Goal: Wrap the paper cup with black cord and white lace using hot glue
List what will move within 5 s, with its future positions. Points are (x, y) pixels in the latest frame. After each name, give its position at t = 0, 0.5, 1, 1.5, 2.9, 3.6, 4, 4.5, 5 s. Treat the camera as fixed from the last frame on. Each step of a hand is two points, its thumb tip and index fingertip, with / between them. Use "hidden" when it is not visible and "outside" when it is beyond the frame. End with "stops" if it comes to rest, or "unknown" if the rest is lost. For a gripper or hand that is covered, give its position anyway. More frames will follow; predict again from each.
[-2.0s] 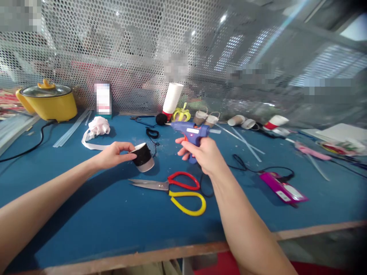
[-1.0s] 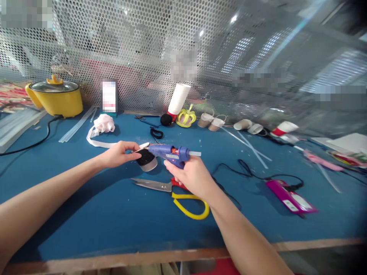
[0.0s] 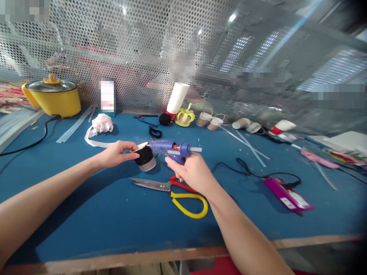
paper cup wrapped in black cord: (145, 157) (145, 158) (145, 157) (145, 157) (145, 170) (145, 174) (145, 177) (145, 157) (145, 160)
blue hot glue gun: (172, 150) (169, 154) (172, 150) (187, 137) (186, 146) stops
left hand: (140, 155)/(138, 157) (140, 155)/(138, 157) (140, 155)/(138, 157) (140, 155)/(138, 157) (142, 164)/(143, 165) (143, 166)/(145, 167) (142, 168)/(143, 170) (155, 167)/(151, 150) (144, 153)/(152, 152)
right hand: (167, 158)/(172, 168) (164, 161)/(171, 171) (167, 158)/(171, 167) (181, 141)/(182, 142) (160, 158)/(164, 159) (160, 160)/(156, 158) (159, 164)/(157, 166) (155, 158)/(153, 161) (165, 153)/(165, 142)

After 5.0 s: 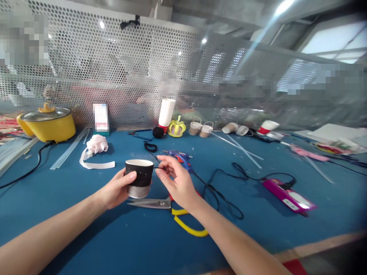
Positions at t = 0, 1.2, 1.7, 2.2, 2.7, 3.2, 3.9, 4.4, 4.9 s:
paper cup wrapped in black cord: (139, 178) (134, 174) (131, 170) (132, 169) (131, 173) (133, 175) (133, 174) (125, 163) (129, 165)
scissors with red and yellow handles: (171, 206) (171, 206) (170, 206) (185, 175) (163, 179) (162, 183) (163, 183) (173, 172) (156, 205)
left hand: (137, 172)/(146, 169) (141, 169)/(137, 165) (137, 163)/(136, 162) (141, 168)/(136, 164) (143, 171)/(136, 168) (145, 175)/(138, 170) (145, 178)/(135, 170) (128, 153)/(129, 156) (130, 156)/(133, 157)
right hand: (157, 169)/(157, 158) (161, 172)/(161, 172) (193, 216)/(167, 194) (181, 190)/(178, 172) (156, 195)/(158, 173) (154, 196)/(157, 178) (155, 195)/(160, 181) (165, 181)/(169, 168) (162, 206)/(154, 194)

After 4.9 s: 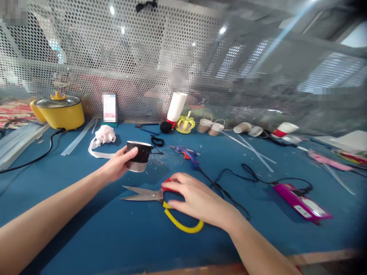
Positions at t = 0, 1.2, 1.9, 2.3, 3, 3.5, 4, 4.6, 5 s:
paper cup wrapped in black cord: (138, 157) (148, 170) (155, 170) (153, 170) (150, 170) (156, 160) (152, 161) (149, 166) (138, 151)
left hand: (140, 148)/(142, 149) (158, 169)/(151, 163) (152, 165)/(151, 166) (148, 162)/(146, 166) (148, 161)/(146, 166) (146, 161)/(145, 145) (160, 173)/(153, 154) (157, 174)/(154, 163) (140, 147)/(142, 147)
right hand: (169, 200)/(161, 188) (158, 164)/(156, 166) (156, 167)/(153, 163) (160, 166)/(156, 160) (156, 166)/(157, 155) (167, 156)/(167, 159) (162, 165)/(161, 157) (164, 162)/(164, 160) (175, 201)/(162, 184)

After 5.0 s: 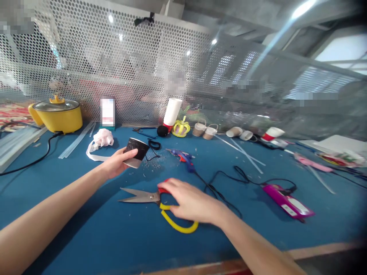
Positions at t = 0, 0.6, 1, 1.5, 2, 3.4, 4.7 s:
paper cup wrapped in black cord: (135, 153) (129, 146) (131, 146) (138, 156) (133, 153) (149, 174) (150, 177)
scissors with red and yellow handles: (160, 200) (177, 194) (173, 179) (172, 171) (174, 178) (161, 202) (161, 202)
left hand: (138, 150)/(140, 149) (125, 138)/(134, 140) (126, 137)/(136, 138) (136, 146)/(142, 152) (131, 146)/(137, 140) (147, 170)/(147, 171) (153, 169)/(150, 174)
right hand: (171, 202)/(159, 185) (176, 205)/(170, 190) (182, 183)/(163, 179) (175, 178)/(165, 168) (169, 194)/(168, 173) (155, 165)/(153, 167) (182, 163)/(185, 164)

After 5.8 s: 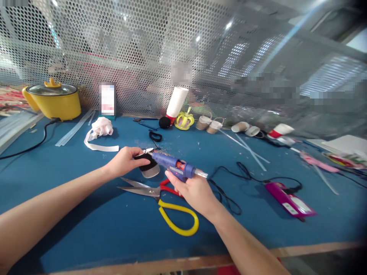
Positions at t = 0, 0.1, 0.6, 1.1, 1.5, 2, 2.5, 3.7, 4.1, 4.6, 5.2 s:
right hand: (168, 173)/(168, 177) (167, 172)/(167, 177) (167, 173)/(167, 175) (170, 172)/(172, 179) (173, 168)/(181, 184) (172, 170)/(178, 185) (170, 172)/(177, 187) (174, 170)/(182, 186) (174, 171)/(181, 186) (170, 174)/(176, 187) (170, 174)/(176, 186)

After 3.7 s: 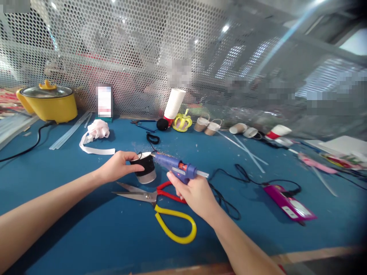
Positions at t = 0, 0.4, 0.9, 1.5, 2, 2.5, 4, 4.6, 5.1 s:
paper cup wrapped in black cord: (145, 168) (145, 168) (145, 168) (145, 168) (144, 165) (147, 165) (143, 173) (142, 175) (143, 179)
blue hot glue gun: (177, 168) (177, 169) (174, 171) (174, 171) (172, 175) (190, 155) hidden hidden hidden
left hand: (145, 166)/(136, 169) (145, 167)/(137, 169) (145, 167)/(137, 169) (145, 167)/(137, 169) (145, 164)/(138, 166) (145, 165)/(138, 166) (140, 175)/(138, 173) (140, 174)/(138, 172) (139, 177)/(138, 175)
right hand: (169, 173)/(178, 190) (169, 174)/(177, 191) (166, 178)/(172, 192) (166, 179)/(172, 191) (165, 177)/(165, 178) (177, 162)/(181, 166) (149, 159)/(151, 168) (153, 163)/(161, 168) (160, 168)/(167, 172)

